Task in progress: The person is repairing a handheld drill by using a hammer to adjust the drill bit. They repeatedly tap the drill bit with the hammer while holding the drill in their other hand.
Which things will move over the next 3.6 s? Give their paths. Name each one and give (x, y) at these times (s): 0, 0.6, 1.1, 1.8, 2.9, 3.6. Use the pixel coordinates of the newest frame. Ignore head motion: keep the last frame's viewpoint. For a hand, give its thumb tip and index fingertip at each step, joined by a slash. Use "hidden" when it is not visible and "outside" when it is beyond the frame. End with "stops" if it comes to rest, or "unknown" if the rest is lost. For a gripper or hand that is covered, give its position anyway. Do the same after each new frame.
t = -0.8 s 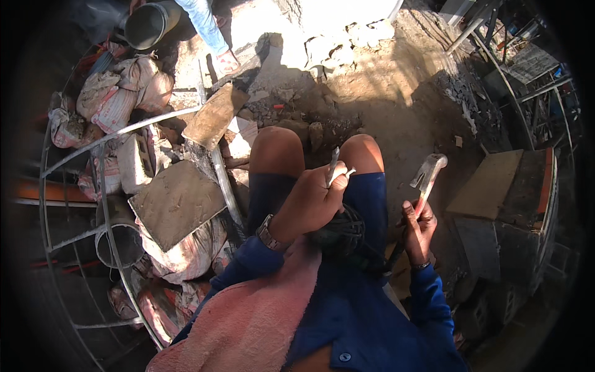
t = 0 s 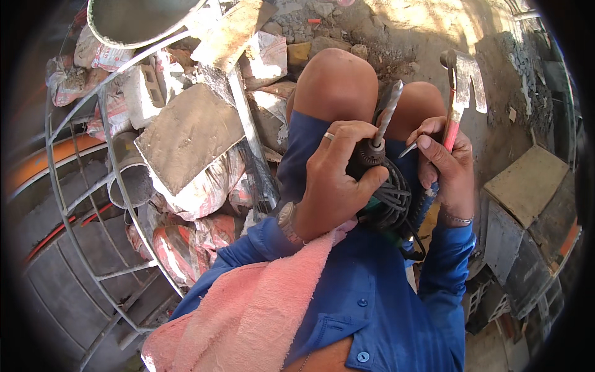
claw hammer with red handle: (453, 128) (451, 130) (456, 131) (453, 131) (453, 150) (453, 138)
left hand: (388, 163)/(375, 129) (382, 153)/(389, 134) (392, 128)/(392, 127) (374, 163)/(390, 131) (391, 160)/(401, 125) (411, 158)/(405, 148)
right hand: (424, 134)/(424, 129) (426, 133)/(423, 130) (428, 135)/(426, 128) (418, 144)/(419, 135) (417, 149)/(422, 131) (415, 151)/(415, 136)

